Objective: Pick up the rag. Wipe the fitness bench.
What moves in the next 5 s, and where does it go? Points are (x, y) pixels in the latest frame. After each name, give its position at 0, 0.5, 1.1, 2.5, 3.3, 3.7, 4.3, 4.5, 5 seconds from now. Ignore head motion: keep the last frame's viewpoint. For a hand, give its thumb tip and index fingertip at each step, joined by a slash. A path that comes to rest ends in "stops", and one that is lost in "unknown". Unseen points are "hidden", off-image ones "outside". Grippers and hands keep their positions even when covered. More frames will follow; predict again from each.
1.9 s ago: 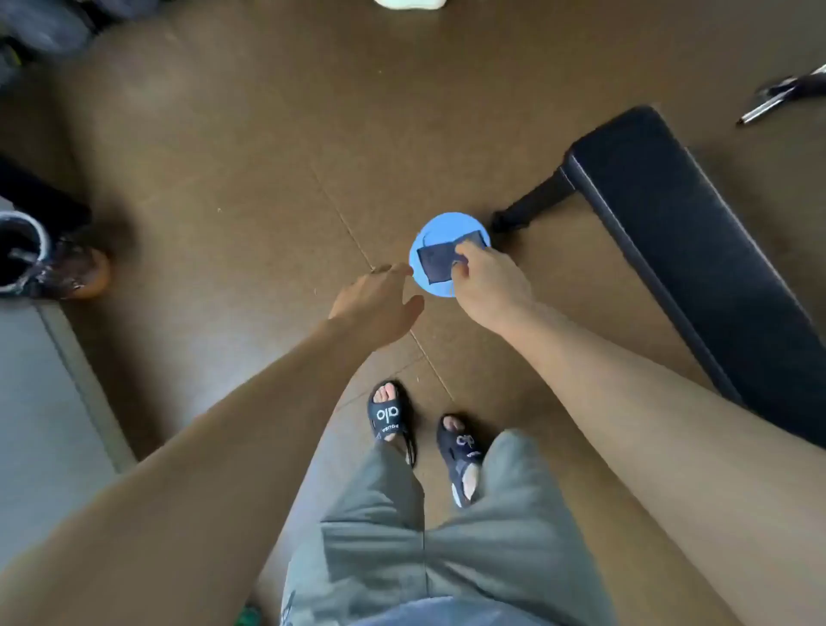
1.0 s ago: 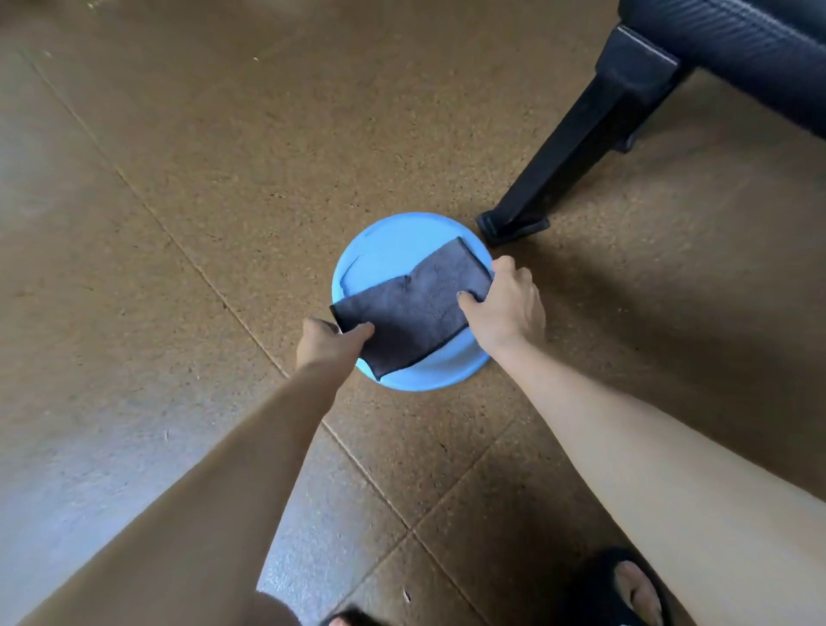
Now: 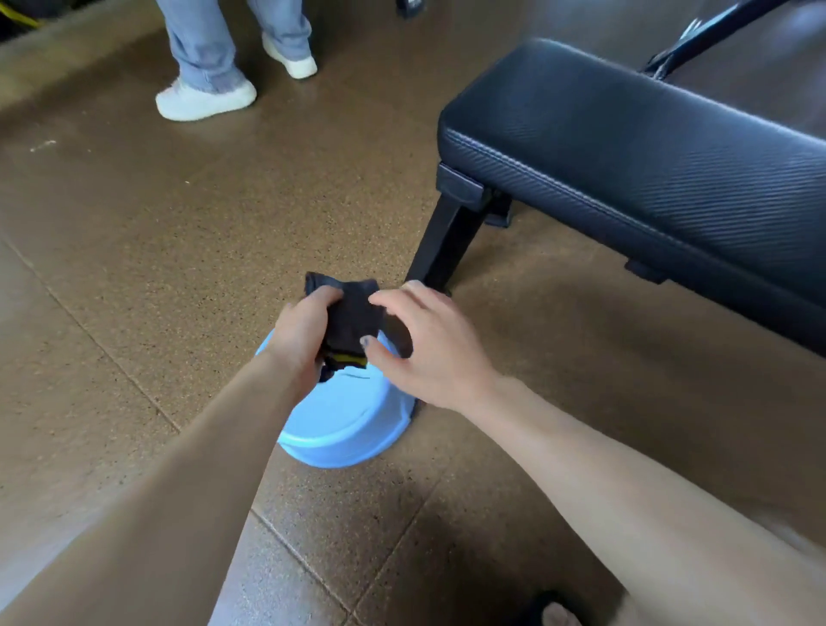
gray rag with yellow trim: (345, 323) (574, 154) (571, 146) (574, 106) (544, 120) (534, 111) (498, 123) (495, 115) (480, 113)
left hand: (346, 286)/(346, 298) (617, 176)/(593, 156) (615, 161)/(606, 128) (607, 115)/(622, 92) (574, 141)/(593, 113) (564, 128)/(574, 100) (531, 136)/(532, 115) (520, 119)/(529, 100) (495, 114)/(492, 105)
right hand: (368, 338)/(373, 302) (673, 146)/(674, 128) (658, 154)/(659, 141) (669, 144)/(669, 137) (631, 138)/(643, 125) stops

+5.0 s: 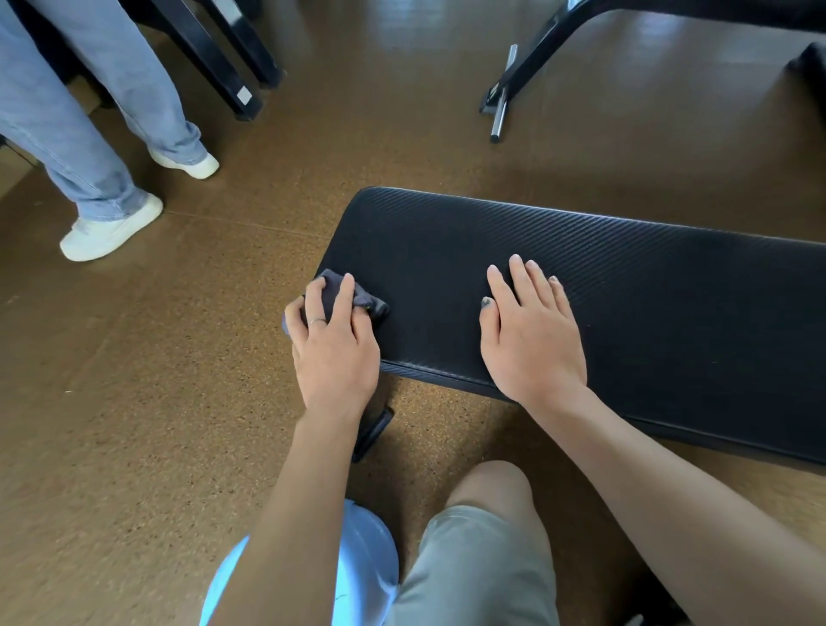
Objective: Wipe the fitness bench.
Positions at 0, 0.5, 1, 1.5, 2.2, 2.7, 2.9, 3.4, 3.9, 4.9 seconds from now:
gray rag with yellow trim: (338, 303) (322, 317) (359, 316) (429, 308) (473, 301) (526, 323) (519, 281) (544, 277) (398, 230) (416, 197)
left hand: (352, 308)/(348, 284) (313, 316)/(284, 298) (381, 325)/(371, 291) (451, 323)/(455, 277) (495, 310)/(499, 266) (551, 339)/(548, 291) (546, 289)/(539, 246) (576, 290)/(569, 250) (420, 229)/(413, 201) (432, 193)/(439, 179)
right hand: (490, 299)/(498, 269) (486, 300)/(496, 268) (487, 303)/(497, 271) (494, 300)/(499, 273) (578, 297)/(582, 266) (593, 280)/(585, 265) (604, 273)/(596, 248) (608, 266)/(594, 244) (543, 232)/(534, 213) (511, 220)/(505, 201)

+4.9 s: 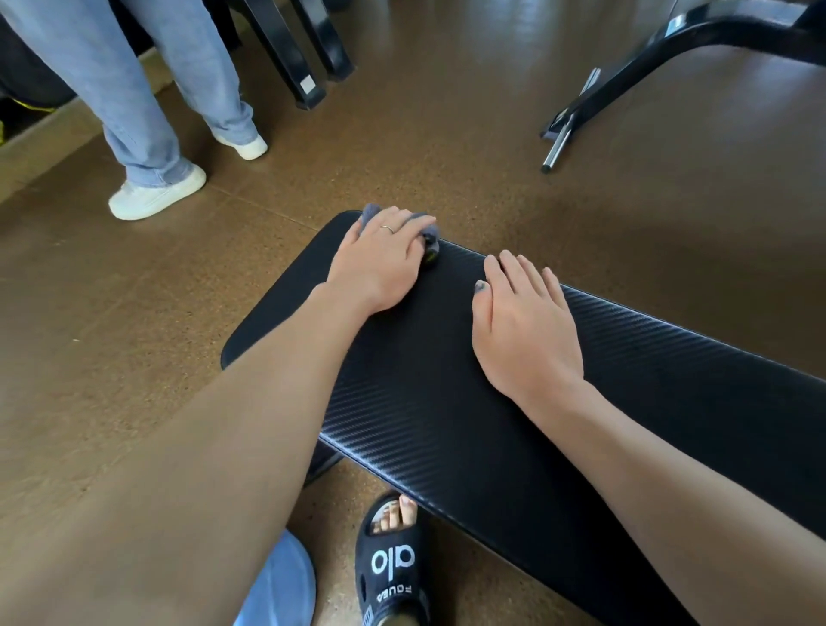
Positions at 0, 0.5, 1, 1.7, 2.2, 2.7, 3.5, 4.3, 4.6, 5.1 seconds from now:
gray rag with yellow trim: (398, 232) (284, 279) (345, 218) (577, 362) (578, 341) (547, 313) (539, 311) (633, 559) (637, 423) (650, 437)
left hand: (413, 232)/(431, 216) (282, 272)/(281, 290) (364, 205)/(361, 207) (593, 393)/(614, 342) (595, 355)/(619, 309) (585, 325)/(596, 295) (584, 326)/(588, 276) outside/(723, 551) (700, 466)/(707, 394) (709, 473)/(718, 404)
right hand: (489, 286)/(496, 259) (486, 285)/(495, 262) (482, 285)/(493, 261) (669, 336)/(665, 308) (677, 354)/(667, 324) (678, 353)/(667, 323) (673, 350)/(669, 320) (790, 452)/(790, 395) (788, 442)/(782, 391) (793, 437)/(777, 388)

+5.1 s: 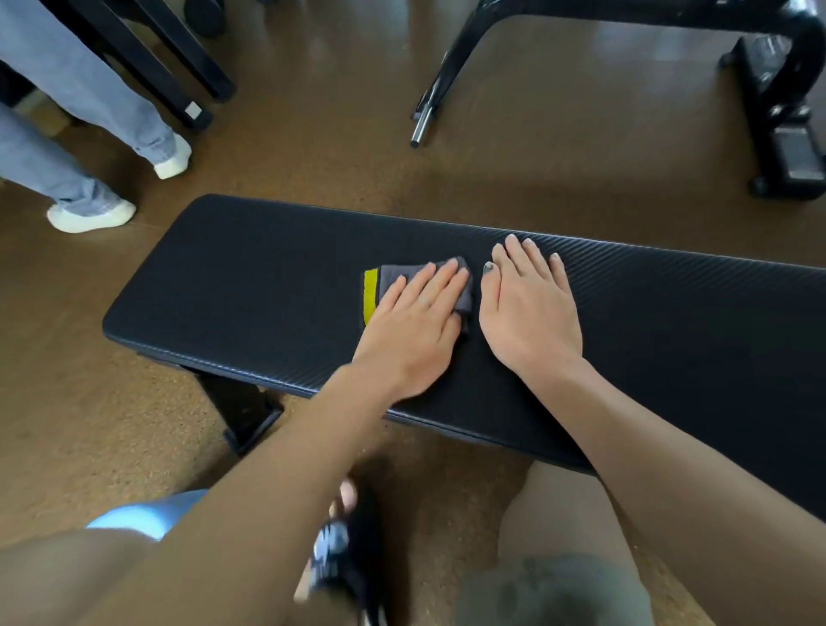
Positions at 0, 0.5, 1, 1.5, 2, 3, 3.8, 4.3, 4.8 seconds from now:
gray rag with yellow trim: (417, 294) (417, 262) (426, 288) (464, 283) (493, 300) (546, 267) (523, 253) (553, 314) (578, 345)
left hand: (453, 306)/(458, 261) (450, 277)/(461, 234) (467, 313)/(473, 265) (508, 309)/(515, 260) (538, 329)/(549, 278) (584, 293)/(607, 253) (571, 280)/(579, 236) (593, 348)/(616, 297) (622, 387)/(648, 336)
right hand: (495, 266)/(502, 244) (491, 266)/(503, 242) (505, 265)/(516, 245) (560, 311)/(575, 276) (591, 306)/(606, 283) (650, 350)/(668, 325) (654, 352)/(665, 330) (661, 352)/(665, 331) (673, 356)/(669, 333)

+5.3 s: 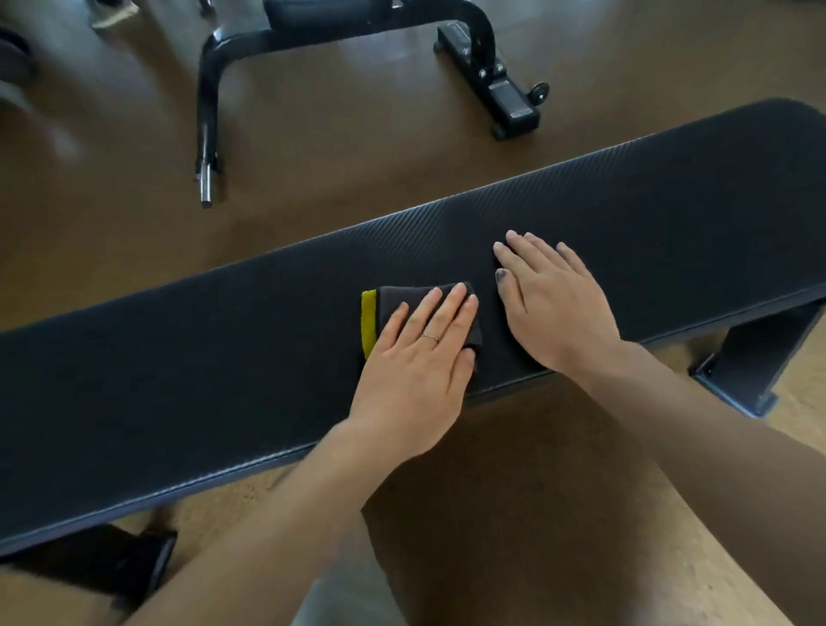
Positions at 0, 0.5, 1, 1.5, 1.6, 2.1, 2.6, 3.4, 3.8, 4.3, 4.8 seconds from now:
gray rag with yellow trim: (421, 324) (478, 347) (465, 334) (426, 263) (435, 298) (446, 223) (485, 201) (551, 328) (603, 257) (619, 286) (675, 285)
left hand: (470, 341)/(468, 287) (548, 344)/(514, 292) (535, 342)/(501, 288) (475, 271)/(462, 226) (488, 316)/(476, 264) (493, 232)/(482, 193) (530, 207)/(524, 170) (597, 373)/(596, 318) (659, 280)/(652, 235) (680, 311)/(668, 261) (737, 292)/(694, 241)
right hand: (505, 267)/(500, 238) (508, 265)/(500, 239) (516, 268)/(502, 243) (518, 261)/(507, 242) (521, 261)/(509, 244) (537, 246)/(533, 234) (587, 219)/(597, 194) (669, 212)/(657, 202) (727, 217)/(705, 212) (708, 226)/(687, 218) (816, 204)/(782, 187)

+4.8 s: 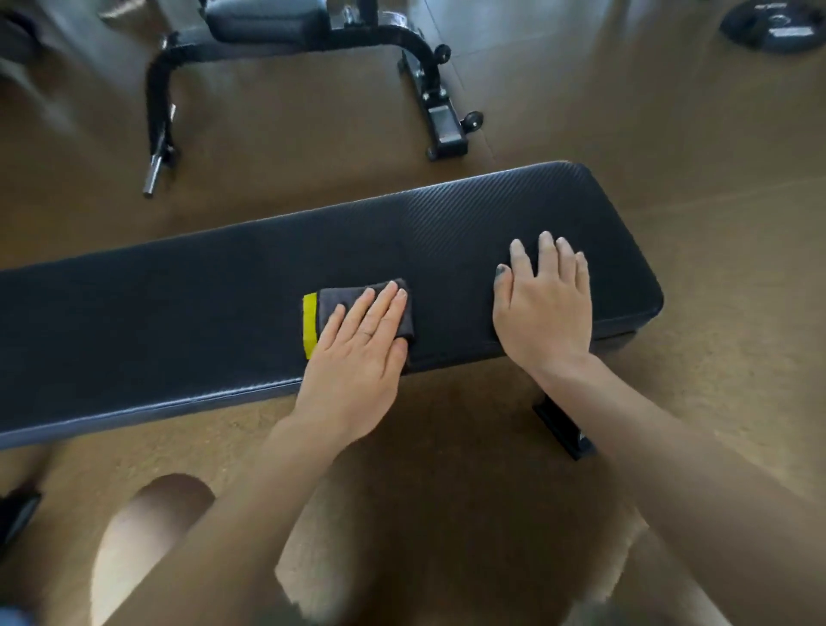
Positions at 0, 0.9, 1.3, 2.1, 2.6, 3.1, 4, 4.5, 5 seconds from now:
gray rag with yellow trim: (357, 321) (432, 284) (353, 297) (309, 265) (357, 221) (372, 236) (447, 310) (483, 310) (443, 315)
left hand: (401, 333)/(396, 284) (253, 288)/(254, 280) (248, 288)/(257, 276) (248, 293)/(254, 277) (250, 292)/(254, 276) (249, 292)/(256, 278) (293, 281)/(286, 264) (357, 294)/(345, 281) (357, 296)/(344, 281)
right hand: (504, 263)/(520, 242) (394, 293)/(427, 248) (326, 319)/(337, 271) (286, 285)/(287, 248) (327, 236)/(338, 204) (346, 255)/(353, 223) (432, 324)/(436, 289) (471, 326)/(473, 291) (422, 340)/(420, 301)

